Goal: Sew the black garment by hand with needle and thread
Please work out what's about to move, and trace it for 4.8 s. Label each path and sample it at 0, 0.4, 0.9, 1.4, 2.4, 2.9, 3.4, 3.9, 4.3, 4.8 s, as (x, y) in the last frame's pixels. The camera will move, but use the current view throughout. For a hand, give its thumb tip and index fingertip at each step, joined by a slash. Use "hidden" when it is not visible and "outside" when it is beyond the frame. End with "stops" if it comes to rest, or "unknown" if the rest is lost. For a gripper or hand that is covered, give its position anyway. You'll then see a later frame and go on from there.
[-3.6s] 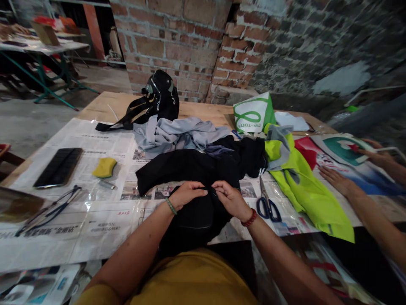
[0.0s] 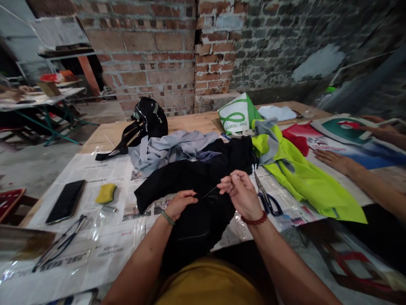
sewing needle with thread: (218, 186) (257, 177) (293, 178) (237, 192) (214, 195) (196, 209) (196, 207) (197, 207) (201, 209) (199, 204)
left hand: (199, 201)/(197, 198) (195, 201)/(197, 196) (194, 200)/(197, 195) (196, 200)/(197, 195) (190, 205)/(189, 205) (191, 202)/(192, 202) (192, 202)/(193, 203) (195, 206)/(197, 207) (199, 209)/(200, 210) (196, 207)/(199, 204)
right hand: (235, 175)/(233, 175) (287, 179)/(288, 177) (322, 189)/(316, 184) (256, 189)/(250, 188) (218, 195)/(214, 192) (199, 213)/(194, 211) (201, 212)/(196, 212) (201, 210)/(198, 212) (202, 211)/(199, 213) (203, 209)/(198, 205)

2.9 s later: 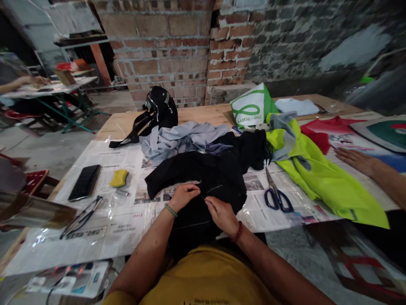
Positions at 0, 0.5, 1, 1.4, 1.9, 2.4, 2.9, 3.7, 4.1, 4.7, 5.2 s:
sewing needle with thread: (204, 198) (205, 197) (206, 197) (209, 199) (208, 195) (207, 192) (208, 194) (207, 192) (207, 192) (206, 184) (207, 185)
left hand: (200, 191)/(201, 192) (201, 192)/(202, 193) (204, 195)/(205, 197) (208, 199)/(209, 200) (205, 197)/(207, 194) (203, 196)/(208, 200) (205, 197)/(209, 201) (207, 193)/(207, 198) (207, 194)/(204, 202) (204, 191)/(209, 189) (203, 193)/(208, 191)
right hand: (207, 202)/(202, 201) (209, 202)/(205, 201) (209, 201)/(206, 202) (211, 201)/(207, 203) (211, 199)/(207, 195) (211, 197)/(207, 191) (212, 198)/(208, 191) (210, 196)/(206, 198) (211, 195)/(207, 198) (220, 174)/(218, 168) (209, 188)/(206, 188)

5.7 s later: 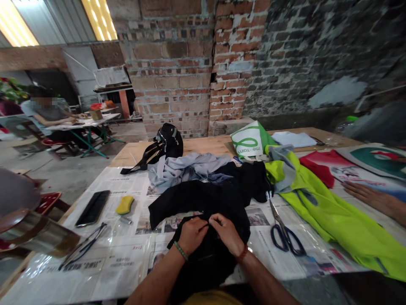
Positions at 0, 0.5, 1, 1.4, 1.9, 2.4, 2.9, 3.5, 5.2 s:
sewing needle with thread: (209, 220) (212, 222) (211, 225) (212, 223) (216, 217) (228, 188) (243, 165) (208, 212) (229, 210)
left hand: (205, 226)/(209, 227) (209, 227)/(211, 231) (209, 229)/(208, 235) (209, 229)/(208, 235) (206, 229)/(208, 231) (203, 228)/(205, 227) (203, 228)/(205, 227) (203, 221)/(199, 228) (203, 231)/(204, 228)
right hand: (210, 220)/(209, 222) (212, 220)/(214, 222) (211, 220)/(214, 224) (212, 220)/(216, 223) (220, 210)/(221, 212) (237, 177)/(237, 178) (257, 153)/(257, 154) (212, 207)/(209, 207) (231, 207)/(228, 206)

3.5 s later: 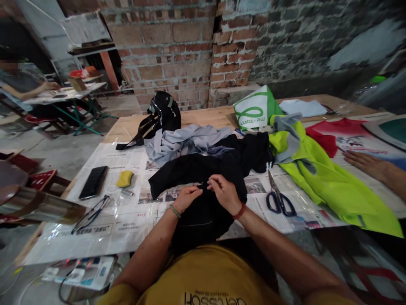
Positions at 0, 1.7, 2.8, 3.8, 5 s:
sewing needle with thread: (208, 183) (229, 180) (208, 192) (207, 193) (205, 197)
left hand: (203, 191)/(199, 198) (203, 200)/(204, 197) (205, 200)/(206, 199) (207, 202)/(209, 202) (205, 196)/(204, 197)
right hand: (212, 179)/(209, 178) (232, 178)/(228, 176) (213, 191)/(207, 194) (205, 190)/(209, 196) (208, 197)/(205, 197)

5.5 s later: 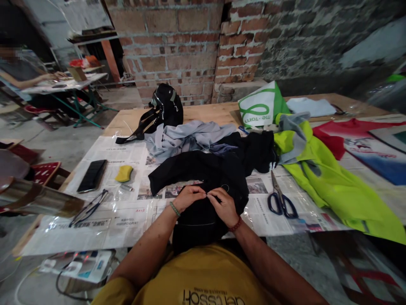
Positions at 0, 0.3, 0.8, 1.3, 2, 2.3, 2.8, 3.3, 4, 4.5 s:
sewing needle with thread: (207, 194) (211, 194) (211, 195) (214, 190) (253, 154) (264, 147) (210, 187) (226, 181) (204, 197) (205, 196)
right hand: (209, 195)/(207, 195) (215, 190)/(212, 193) (213, 191)/(214, 192) (222, 182)/(222, 183) (276, 144)/(275, 144) (293, 142)/(292, 141) (214, 181)/(212, 182) (229, 175)/(227, 175) (207, 202)/(203, 202) (208, 201)/(204, 203)

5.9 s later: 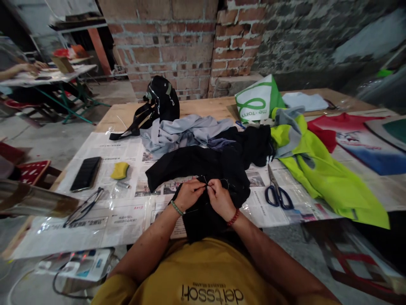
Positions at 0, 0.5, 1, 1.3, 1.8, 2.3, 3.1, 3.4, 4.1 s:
sewing needle with thread: (206, 184) (207, 180) (206, 182) (209, 182) (210, 184) (216, 180) (226, 165) (234, 155) (252, 135)
left hand: (204, 187)/(209, 187) (204, 187)/(209, 185) (204, 187)/(208, 186) (207, 189)/(207, 192) (208, 190)/(208, 194) (208, 193)/(209, 196) (205, 193)/(203, 193) stops
right hand: (209, 187)/(207, 185) (216, 172)/(213, 177) (208, 181)/(206, 182) (211, 179)/(210, 182) (211, 181)/(213, 182) (218, 175)/(219, 176) (235, 154)/(235, 155) (246, 145)/(246, 146) (273, 130)/(272, 130)

